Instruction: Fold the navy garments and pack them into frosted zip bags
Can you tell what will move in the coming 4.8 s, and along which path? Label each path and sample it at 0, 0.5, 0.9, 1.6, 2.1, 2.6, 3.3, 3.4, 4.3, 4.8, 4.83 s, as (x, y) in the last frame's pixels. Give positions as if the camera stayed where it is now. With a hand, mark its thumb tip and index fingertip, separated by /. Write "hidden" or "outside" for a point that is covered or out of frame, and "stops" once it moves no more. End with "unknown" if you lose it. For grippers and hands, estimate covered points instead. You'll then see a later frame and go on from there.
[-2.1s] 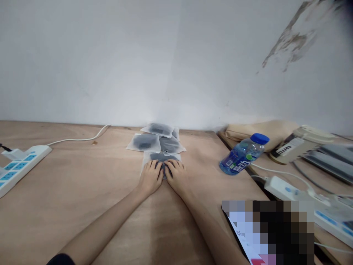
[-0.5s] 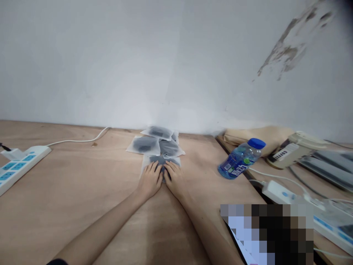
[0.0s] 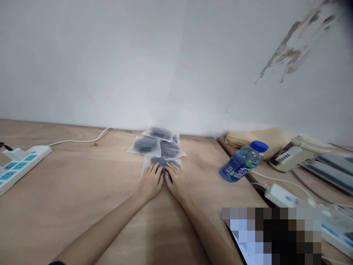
frosted zip bag: (171, 150) (171, 150) (171, 150) (171, 150) (171, 150) (171, 150) (171, 150) (171, 150) (163, 147) (144, 182) (143, 182)
left hand: (162, 175)/(164, 167) (162, 175)/(164, 167) (162, 175)/(164, 167) (162, 175)/(164, 167) (161, 175)/(164, 167) (161, 175)/(164, 167) (162, 174)/(164, 167) (162, 174)/(164, 167) (162, 178)/(167, 171) (165, 187)/(171, 178) (166, 187)/(172, 178)
right hand: (167, 172)/(163, 167) (168, 173)/(163, 167) (168, 173)/(163, 167) (168, 173)/(163, 167) (168, 173)/(163, 167) (168, 173)/(163, 168) (167, 171)/(162, 165) (169, 164)/(164, 157) (175, 157)/(173, 154) (175, 185)/(171, 181) (175, 186)/(170, 182)

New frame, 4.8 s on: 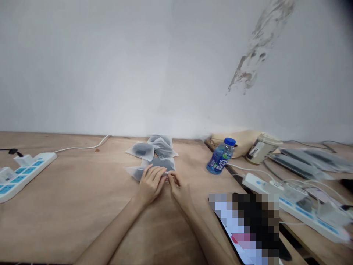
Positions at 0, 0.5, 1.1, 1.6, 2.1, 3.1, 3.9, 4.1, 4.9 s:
frosted zip bag: (143, 174) (159, 177) (158, 177) (155, 184) (137, 194) (99, 185) (92, 188) stops
navy garment: hidden hidden (159, 180) (156, 186) (144, 192) (141, 193) (148, 208) (157, 208) (167, 209)
left hand: (161, 177)/(166, 169) (146, 170)/(148, 168) (136, 174)/(139, 172) (139, 182)/(143, 179) (132, 174)/(136, 180) (94, 172)/(90, 166) (167, 234)/(156, 203) (178, 238)/(167, 205) (161, 227)/(166, 205)
right hand: (169, 175)/(165, 173) (177, 175)/(173, 170) (180, 176)/(174, 170) (164, 187)/(159, 182) (154, 183)/(143, 179) (156, 188)/(146, 183) (167, 193)/(164, 193) (173, 199)/(173, 197) (183, 201)/(181, 199)

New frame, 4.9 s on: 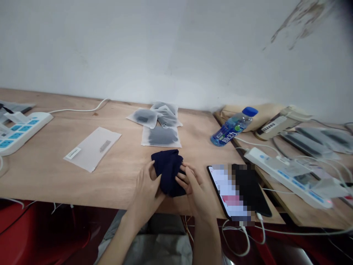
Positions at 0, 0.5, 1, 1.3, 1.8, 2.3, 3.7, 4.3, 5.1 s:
navy garment: (168, 172) (166, 171) (160, 174) (160, 175) (165, 161) (162, 188) (158, 181) (156, 190) (158, 200)
left hand: (161, 186)/(168, 169) (142, 150)/(143, 154) (111, 175)/(100, 172) (135, 158)/(141, 152) (137, 132)/(143, 132) (126, 183)/(132, 176) (119, 204)/(123, 202) (109, 200)/(114, 204) (126, 159)/(126, 158)
right hand: (186, 167)/(183, 165) (186, 174)/(183, 170) (189, 161)/(183, 154) (189, 160)/(183, 158) (194, 138)/(190, 139) (201, 187)/(196, 185) (201, 218)/(194, 210) (201, 207)/(198, 201) (189, 154)/(186, 153)

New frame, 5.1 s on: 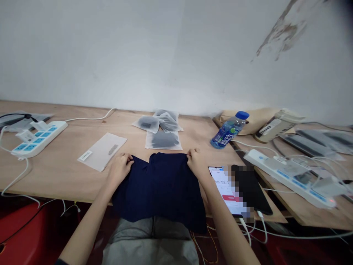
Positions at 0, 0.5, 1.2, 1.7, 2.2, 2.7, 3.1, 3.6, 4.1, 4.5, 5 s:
frosted zip bag: (164, 140) (164, 140) (168, 130) (171, 142) (168, 157) (167, 160) (160, 158) (160, 161) (163, 149) (160, 148) (155, 146)
navy garment: (160, 188) (159, 177) (145, 183) stops
navy garment: hidden hidden hidden hidden hidden hidden hidden (161, 164) (164, 153) (161, 155) (156, 156)
left hand: (131, 160)/(132, 159) (137, 147)/(136, 144) (151, 124)/(149, 130) (145, 144)/(142, 151) (147, 157)/(150, 157) (147, 163)/(152, 162) (139, 153)/(142, 153) (134, 166)/(137, 166) (142, 155)/(143, 158) (142, 152)/(146, 149) (143, 150)/(147, 146)
right hand: (189, 155)/(187, 155) (188, 148)/(184, 147) (183, 134)/(180, 133) (199, 141)/(194, 142) (190, 152)/(192, 144) (156, 160)/(152, 160) (175, 153)/(172, 155) (187, 162)/(184, 159) (188, 154)/(179, 148) (177, 157)/(172, 152) (164, 158)/(158, 154)

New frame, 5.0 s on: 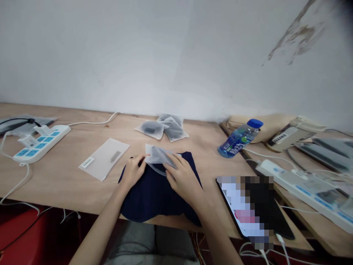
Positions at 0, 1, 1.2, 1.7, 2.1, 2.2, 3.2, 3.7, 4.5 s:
frosted zip bag: (159, 158) (146, 166) (144, 169) (104, 165) (96, 166) stops
navy garment: (160, 167) (154, 167) (152, 169) (144, 170) (163, 166) (164, 165) (159, 173) (158, 172) (165, 170)
left hand: (146, 159)/(151, 155) (130, 149)/(142, 153) (132, 160)/(137, 155) (100, 151)/(106, 141) (88, 157)/(88, 153) (87, 157)/(85, 153) (139, 157)/(142, 158) (131, 166)/(129, 153) (144, 162)/(146, 162)
right hand: (169, 169)/(162, 165) (173, 166)/(160, 161) (176, 168)/(161, 163) (166, 169)/(151, 167) (179, 165)/(167, 158) (180, 163)/(170, 157) (180, 164)/(179, 164) (187, 170)/(187, 156) (183, 168)/(185, 163)

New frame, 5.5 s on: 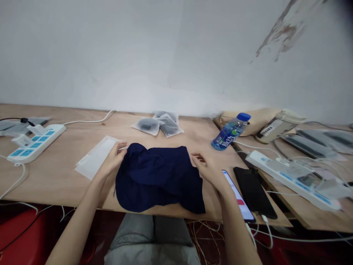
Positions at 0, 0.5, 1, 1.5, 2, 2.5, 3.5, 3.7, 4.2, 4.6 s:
navy garment: (160, 171) (160, 171) (176, 167) (160, 175) (160, 177) (160, 182) stops
frosted zip bag with dark garment inside: (169, 126) (169, 126) (169, 126) (169, 126) (169, 126) (168, 123) (160, 152) (162, 154) stops
left hand: (128, 149)/(130, 143) (127, 169)/(131, 168) (123, 126)/(124, 125) (136, 139)/(134, 138) (152, 173)/(149, 151) (153, 174)/(148, 151) (124, 141)/(129, 142) (143, 143)/(146, 142) (176, 144)/(179, 145) (178, 141)/(179, 142)
right hand: (192, 157)/(190, 156) (193, 200)/(190, 197) (235, 133)/(239, 130) (187, 142)/(188, 141) (174, 162)/(175, 152) (168, 135)/(169, 132) (190, 170)/(185, 159) (185, 156)/(183, 158) (177, 150)/(181, 155) (178, 145)/(180, 148)

